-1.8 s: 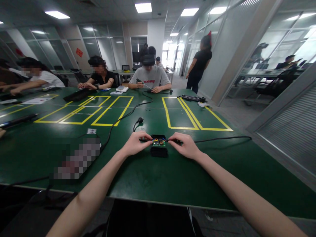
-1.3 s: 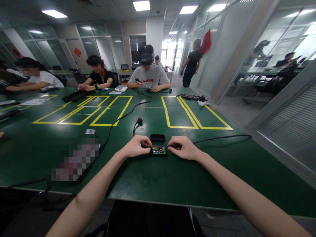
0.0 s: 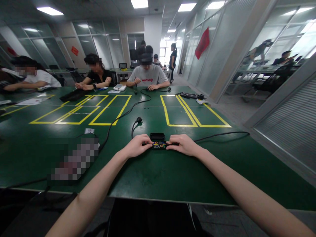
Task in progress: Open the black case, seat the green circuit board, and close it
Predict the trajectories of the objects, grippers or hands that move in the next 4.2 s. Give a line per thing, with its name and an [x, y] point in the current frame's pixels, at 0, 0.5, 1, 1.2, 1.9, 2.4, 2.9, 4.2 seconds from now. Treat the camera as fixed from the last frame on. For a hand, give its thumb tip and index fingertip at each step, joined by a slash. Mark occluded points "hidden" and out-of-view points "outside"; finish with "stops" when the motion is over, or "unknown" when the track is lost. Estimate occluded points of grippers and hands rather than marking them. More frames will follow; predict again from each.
left hand: [152, 145]/[152, 148] [148, 146]/[153, 145] [151, 138]/[152, 137] [151, 139]/[151, 137] [151, 140]/[150, 139] [150, 141]/[150, 140] [154, 150]/[155, 141] [159, 147]/[160, 141]
right hand: [165, 148]/[171, 149] [165, 148]/[167, 148] [163, 139]/[163, 135] [163, 139]/[163, 133] [163, 141]/[163, 137] [164, 142]/[163, 139] [166, 148]/[168, 145] [161, 147]/[159, 143]

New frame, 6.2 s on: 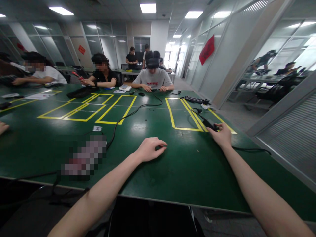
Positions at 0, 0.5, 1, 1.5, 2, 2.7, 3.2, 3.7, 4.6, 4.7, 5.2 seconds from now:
green circuit board with attached power cord: hidden hidden [214, 129] [210, 128] [209, 127] [208, 128] [217, 130] [202, 136] [164, 150] stops
black case bottom half: [210, 127] [211, 129] [213, 131] [208, 130] [208, 130] [207, 130] [210, 132] [198, 139] [163, 161] stops
black case lid: [209, 124] hidden hidden hidden hidden hidden [213, 130] [201, 133] [163, 140] stops

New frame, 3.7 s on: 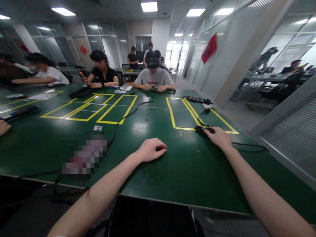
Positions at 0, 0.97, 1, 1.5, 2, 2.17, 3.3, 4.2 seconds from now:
green circuit board with attached power cord: [203, 135] [164, 149] [164, 149] [164, 147] [163, 146] [163, 145] [163, 141] [159, 147]
black case bottom half: [199, 139] [163, 160] [163, 160] [163, 160] [163, 160] [163, 160] [164, 149] [160, 151]
black case lid: [201, 133] [163, 140] stops
left hand: [165, 150]/[166, 151] [166, 154]/[165, 148] [166, 153]/[165, 148] [167, 151]/[166, 145] [162, 151]/[161, 144] [160, 150]/[160, 142] [159, 144]/[161, 140] [151, 142]/[153, 143]

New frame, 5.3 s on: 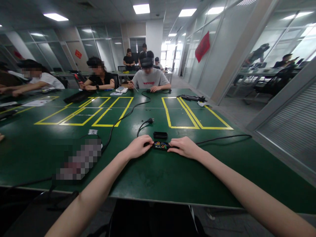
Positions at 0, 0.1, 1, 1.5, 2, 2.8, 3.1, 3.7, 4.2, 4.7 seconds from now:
black case bottom half: [160, 148] [161, 147] [160, 146] [160, 146] [161, 147] [164, 149] [164, 149] [165, 147] [165, 148] [167, 148]
black case lid: [160, 136] [160, 136] [161, 135] [161, 136] [161, 137] [164, 143] [164, 144] [165, 143] [165, 144] [167, 145]
left hand: [152, 145]/[153, 148] [152, 145]/[153, 147] [157, 148]/[156, 132] [157, 148]/[156, 134] [157, 149]/[157, 134] [158, 150]/[157, 143] [158, 150]/[158, 144] [164, 147]/[161, 143] [164, 149]/[163, 144] [163, 150]/[164, 143]
right hand: [167, 150]/[172, 151] [167, 148]/[171, 150] [166, 138]/[164, 132] [166, 140]/[167, 136] [167, 140]/[166, 137] [169, 149]/[173, 147] [170, 152]/[169, 146] [166, 148]/[165, 145] [166, 150]/[166, 146] [167, 152]/[166, 145]

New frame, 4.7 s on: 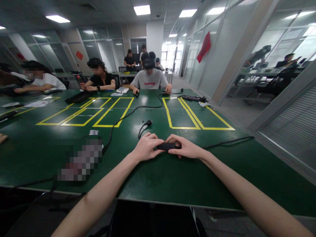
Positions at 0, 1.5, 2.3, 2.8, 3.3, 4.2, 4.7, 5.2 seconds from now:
green circuit board with attached power cord: hidden hidden [211, 127] [212, 126] [215, 127] [163, 159] [163, 151] [162, 151]
black case bottom half: [168, 149] [210, 128] [209, 129] [209, 129] [209, 129] [165, 167] stops
black case lid: [168, 145] [211, 125] [213, 125] hidden hidden hidden [162, 138] [162, 138]
left hand: [164, 150]/[164, 144] [161, 150]/[163, 148] [161, 150]/[163, 148] [161, 150]/[163, 148] [161, 150]/[163, 148] [167, 166]/[163, 152] [165, 165]/[167, 138] [164, 161]/[164, 139]
right hand: [167, 153]/[167, 146] [207, 128]/[212, 126] [204, 128]/[209, 128] [207, 127]/[210, 126] [211, 128]/[215, 127] [162, 166]/[157, 159] [161, 157]/[158, 149] [164, 156]/[162, 146]

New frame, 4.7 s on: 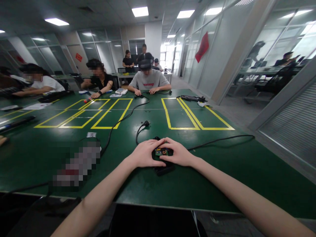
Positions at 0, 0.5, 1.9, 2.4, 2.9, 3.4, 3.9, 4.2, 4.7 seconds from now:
green circuit board with attached power cord: [162, 152] [161, 152] [161, 146] [161, 143] [162, 149] [162, 151] [163, 151] [162, 147] [161, 147]
black case bottom half: [164, 170] [164, 170] [164, 170] [164, 170] [164, 170] [163, 153] [163, 153] [162, 150] [161, 149]
left hand: [165, 166]/[166, 139] [163, 163]/[163, 140] [155, 149]/[151, 147] [151, 144]/[152, 145] [152, 149]/[153, 149] [152, 151]/[153, 151] [153, 151]/[154, 152] [153, 148]/[154, 151] [153, 141]/[154, 141]
right hand: [160, 158]/[157, 151] [163, 158]/[161, 148] [168, 145]/[170, 146] [169, 142]/[170, 144] [171, 147]/[173, 150] [170, 149]/[172, 151] [171, 151]/[171, 152] [171, 146]/[172, 150] [166, 140]/[167, 139]

